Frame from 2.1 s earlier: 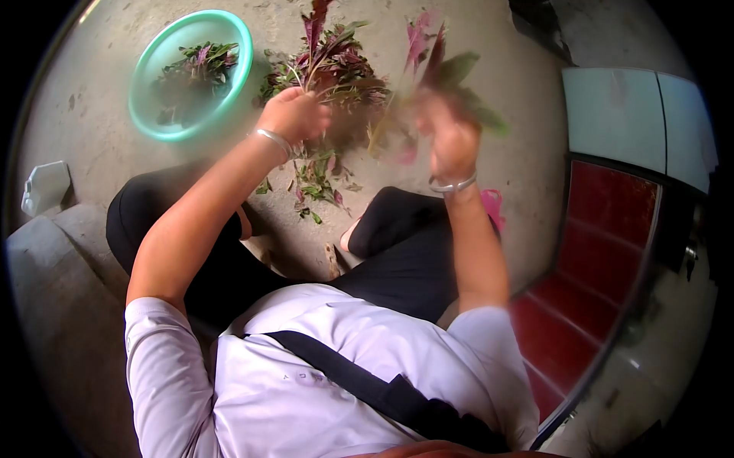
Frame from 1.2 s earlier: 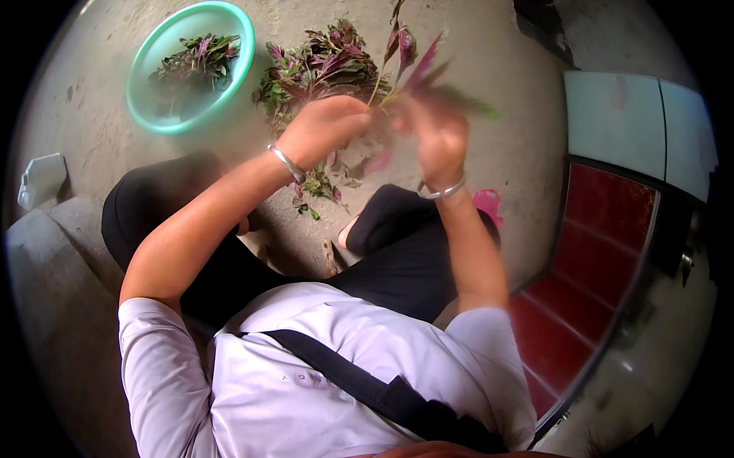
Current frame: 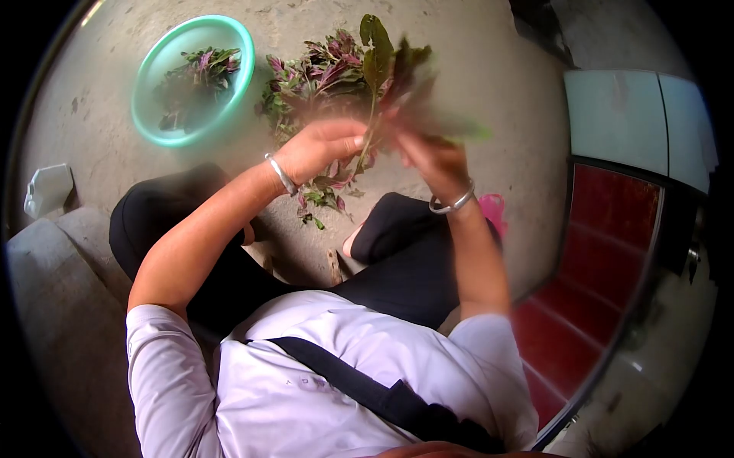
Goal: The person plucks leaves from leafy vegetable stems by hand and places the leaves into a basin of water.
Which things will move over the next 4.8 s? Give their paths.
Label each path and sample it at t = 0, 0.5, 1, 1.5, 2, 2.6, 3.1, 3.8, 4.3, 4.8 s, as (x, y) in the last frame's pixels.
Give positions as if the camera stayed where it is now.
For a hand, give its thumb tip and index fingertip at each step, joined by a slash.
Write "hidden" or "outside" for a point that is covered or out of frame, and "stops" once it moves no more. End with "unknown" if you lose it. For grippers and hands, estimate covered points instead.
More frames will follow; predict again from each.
purple-green amaranth sprig: (392, 94) (409, 109) (405, 112) (477, 99) (450, 95) (343, 119) (181, 73) hidden hidden hidden
amaranth sprig with red-centred leaves: hidden hidden hidden hidden hidden hidden hidden (322, 92) (337, 77) (344, 56)
left hand: (363, 143)/(373, 141) (358, 131)/(365, 135) (347, 125)/(367, 130) (312, 101)/(324, 107) (327, 101)/(333, 107) (324, 137)/(319, 137) (201, 67)/(199, 74) (234, 60)/(240, 55) (330, 108)/(332, 110) (338, 101)/(339, 101)
right hand: (399, 125)/(387, 119) (397, 126)/(391, 117) (399, 116)/(392, 110) (474, 94)/(465, 90) (449, 98)/(435, 97) (356, 143)/(348, 148) (333, 118)/(330, 119) (325, 114)/(324, 116) (350, 145)/(354, 146) (360, 129)/(348, 135)

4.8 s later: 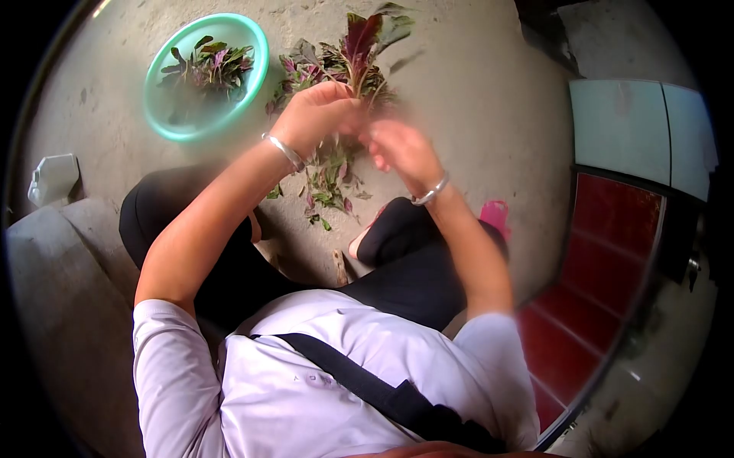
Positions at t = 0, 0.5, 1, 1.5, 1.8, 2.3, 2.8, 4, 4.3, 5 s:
amaranth sprig with red-centred leaves: (362, 60) (346, 62) (358, 60) (384, 99) (392, 107) (399, 121) (396, 109) (450, 84) (368, 118) (191, 70)
left hand: (355, 103)/(356, 103) (362, 101)/(364, 99) (342, 88)/(340, 77) (363, 128)/(366, 116) (369, 137)/(374, 125) (375, 151)/(380, 141) (380, 142)/(382, 148) (342, 108)/(344, 113) (360, 132)/(361, 132) (206, 67)/(210, 71)
right hand: (376, 131)/(363, 136) (397, 118)/(387, 122) (365, 154)/(363, 145) (424, 121)/(422, 113) (407, 130)/(406, 116) (394, 140)/(396, 133) (394, 130)/(396, 130) (447, 100)/(446, 104) (369, 143)/(374, 144) (341, 130)/(339, 134)

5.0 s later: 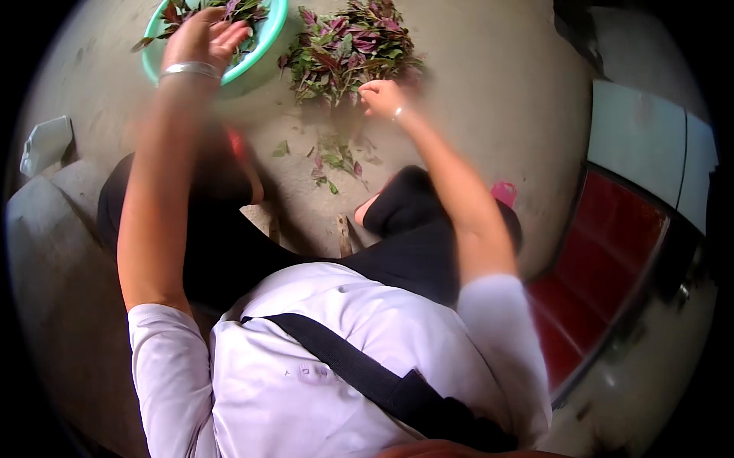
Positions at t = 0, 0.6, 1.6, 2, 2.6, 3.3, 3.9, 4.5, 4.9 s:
amaranth sprig with large green leaves: hidden (353, 68) (440, 71) (429, 67) (452, 78) (439, 75) (407, 55) (406, 47) (405, 45)
left hand: (216, 12)/(220, 17) (258, 1)/outside (392, 50)/(393, 40) (408, 57)/(407, 50) (340, 131)/(328, 130) (394, 77)/(395, 70) (397, 85)/(394, 89) (390, 54)/(389, 27) (388, 46)/(395, 39)
right hand: (363, 91)/(360, 96) (356, 92)/(357, 95) (449, 100)/(432, 91) (432, 107)/(421, 100) (463, 107)/(453, 99) (449, 108)/(440, 102) (447, 106)/(441, 109) (441, 108)/(437, 111) (433, 116)/(428, 118)

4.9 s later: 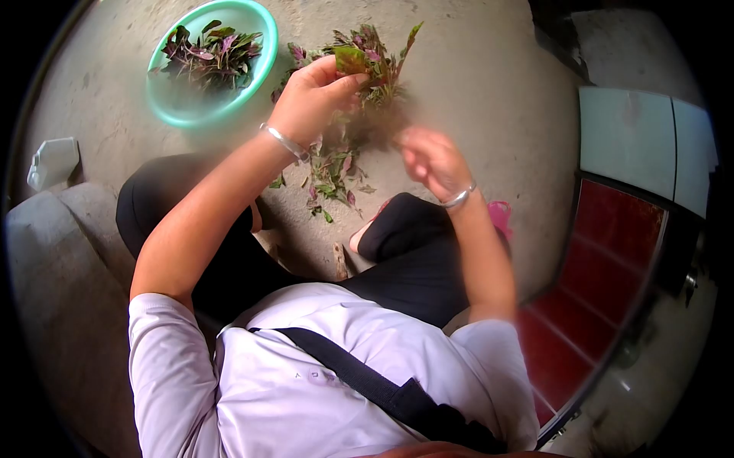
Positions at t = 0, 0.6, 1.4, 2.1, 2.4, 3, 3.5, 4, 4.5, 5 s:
amaranth sprig with large green leaves: (374, 76) (362, 74) (404, 74) (363, 82) (365, 92) (342, 97) hidden hidden hidden hidden
small green amaranth sprig: hidden hidden hidden hidden hidden hidden hidden hidden (351, 130) (373, 113)
left hand: (358, 78)/(365, 71) (337, 66)/(351, 71) (360, 157)/(367, 146) (368, 116)/(376, 106) (370, 104)/(367, 103) (350, 58)/(358, 57) (276, 54)/(283, 53) (253, 64)/(250, 58) (331, 137)/(338, 120) (386, 139)/(398, 144)
right hand: (406, 138)/(402, 140) (417, 129)/(413, 137) (453, 117)/(448, 119) (412, 130)/(412, 133) (412, 127)/(409, 130) (402, 139)/(404, 139) (349, 144)/(347, 138) (301, 152)/(302, 152) (378, 122)/(362, 133) (395, 138)/(390, 118)

